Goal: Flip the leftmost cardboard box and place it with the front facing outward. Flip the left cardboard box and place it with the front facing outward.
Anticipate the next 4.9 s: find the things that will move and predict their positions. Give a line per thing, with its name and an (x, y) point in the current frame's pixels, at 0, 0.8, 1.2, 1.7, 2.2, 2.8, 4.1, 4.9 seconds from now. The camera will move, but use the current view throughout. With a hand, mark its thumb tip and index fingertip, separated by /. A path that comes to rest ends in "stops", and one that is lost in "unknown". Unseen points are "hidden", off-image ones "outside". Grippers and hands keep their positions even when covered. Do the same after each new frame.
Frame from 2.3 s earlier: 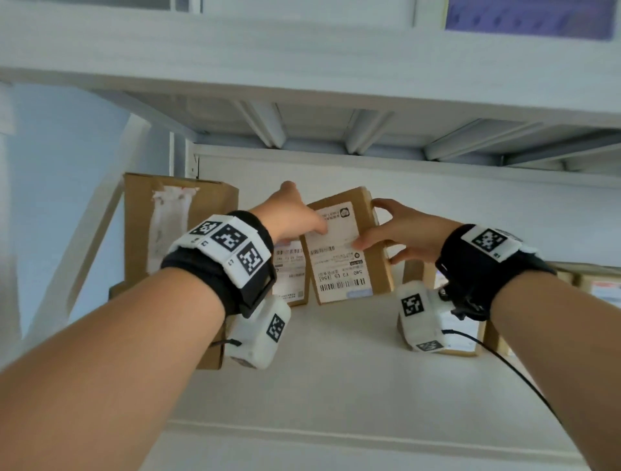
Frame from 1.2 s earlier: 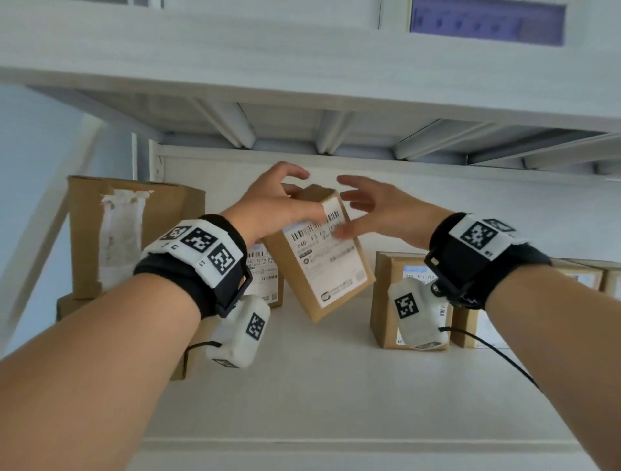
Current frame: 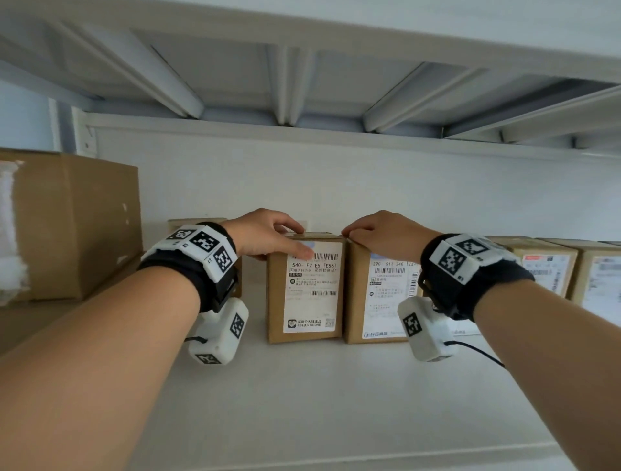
small cardboard box with white label: (306, 288) (310, 292) (296, 317) stops
small cardboard box with white label: (206, 254) (206, 254) (206, 254) (206, 254) (196, 263) (199, 259) (240, 293) (240, 293)
tall cardboard box with torn label patch: (63, 223) (63, 223) (63, 223) (63, 223) (63, 223) (63, 223) (63, 223) (42, 190)
left hand: (312, 255)/(306, 231) (321, 249)/(306, 228) (262, 187)/(259, 176) (110, 158)/(117, 155) (89, 167)/(71, 168) (79, 163)/(62, 164) (99, 131)/(61, 152) outside
right hand: (356, 231)/(346, 244) (355, 227)/(357, 238) (297, 193)/(293, 198) (195, 211)/(204, 213) (202, 251)/(201, 230) (202, 271)/(198, 235) (164, 228)/(176, 201) (70, 127)/(88, 172)

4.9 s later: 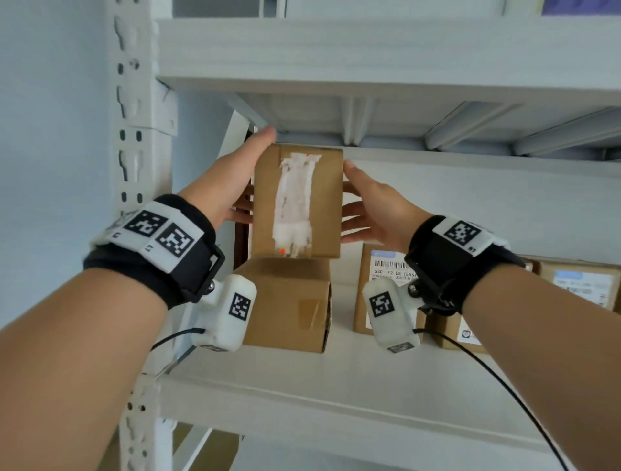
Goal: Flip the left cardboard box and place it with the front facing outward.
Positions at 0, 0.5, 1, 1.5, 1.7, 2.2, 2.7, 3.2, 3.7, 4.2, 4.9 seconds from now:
tall cardboard box with torn label patch: (297, 202) (379, 180) (470, 192) outside outside (601, 372) (611, 369) (597, 368) outside (613, 402) (457, 353)
brown taped cardboard box: (285, 305) (285, 305) (285, 305) (285, 305) (285, 305) (285, 305) (305, 303) (296, 295) (299, 287) (276, 201) (270, 194)
left hand: (276, 127)/(287, 169) (358, 237)/(329, 118) (369, 275)/(354, 131) (432, 243)/(383, 109) (481, 239)/(420, 152) (470, 267)/(437, 232) (357, 273)/(297, 244) (347, 278)/(292, 261) (338, 257)/(268, 257) (306, 180)/(234, 168) (311, 193)/(253, 158)
right hand: (345, 161)/(327, 190) (396, 137)/(377, 171) (423, 208)/(409, 186) (481, 150)/(454, 166) (483, 168)/(471, 211) (468, 208)/(487, 251) (428, 211)/(440, 238) (419, 230)/(429, 258) (436, 233)/(457, 223) (364, 208)/(384, 224) (369, 292)/(356, 234)

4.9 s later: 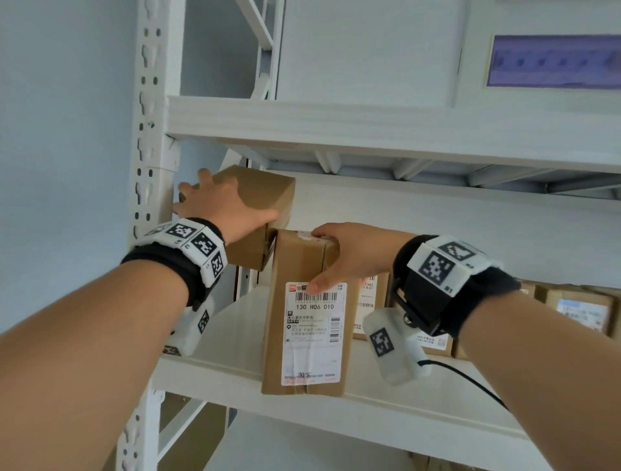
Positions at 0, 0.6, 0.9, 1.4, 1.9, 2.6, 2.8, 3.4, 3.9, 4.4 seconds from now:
small cardboard box with white label: (369, 303) (369, 303) (369, 303) (369, 303) (359, 288) (370, 301) stops
tall cardboard box with torn label patch: (310, 313) (297, 293) (293, 286) (302, 277) (302, 277) (302, 277) (306, 298) (304, 304) (311, 291) (309, 292)
brown taped cardboard box: (247, 216) (251, 215) (251, 215) (256, 217) (256, 225) (254, 232) (255, 231) (251, 238) (251, 242) (248, 254)
left hand: (277, 216)/(237, 187) (281, 221)/(240, 195) (281, 222)/(240, 198) (282, 225)/(245, 204) (280, 227)/(245, 210) (258, 235)/(242, 216) (256, 235)/(240, 213) (280, 232)/(234, 217) (282, 234)/(241, 219) (279, 215)/(247, 215)
right hand: (306, 291)/(308, 249) (304, 275)/(305, 244) (311, 271)/(306, 235) (330, 210)/(339, 223) (364, 273)/(371, 261) (378, 261)/(358, 237) (359, 261)/(334, 236) (351, 236)/(323, 220) (301, 265)/(299, 233) (269, 279)/(270, 198)

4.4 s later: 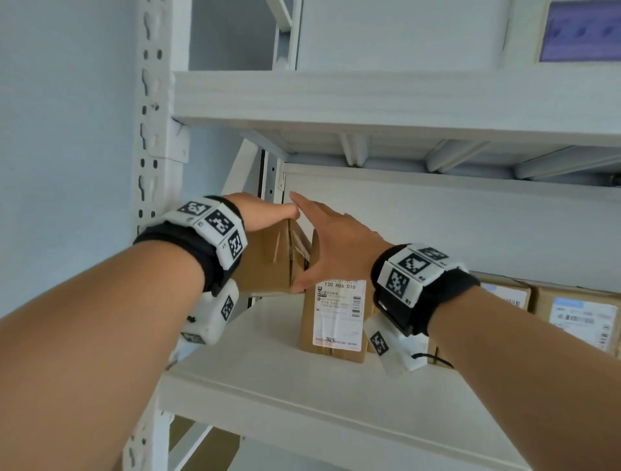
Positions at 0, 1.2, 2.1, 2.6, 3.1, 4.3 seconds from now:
tall cardboard box with torn label patch: (338, 303) (346, 291) (354, 289) (362, 291) (362, 291) hidden
brown taped cardboard box: (266, 256) (275, 281) (290, 278) (270, 259) (270, 259) hidden
left hand: (302, 212)/(264, 213) (294, 262)/(287, 225) (309, 245)/(310, 212) (403, 242)/(396, 213) outside outside
right hand: (292, 287)/(292, 192) (346, 262)/(342, 232) (376, 241)/(371, 229) (471, 260)/(457, 246) outside outside

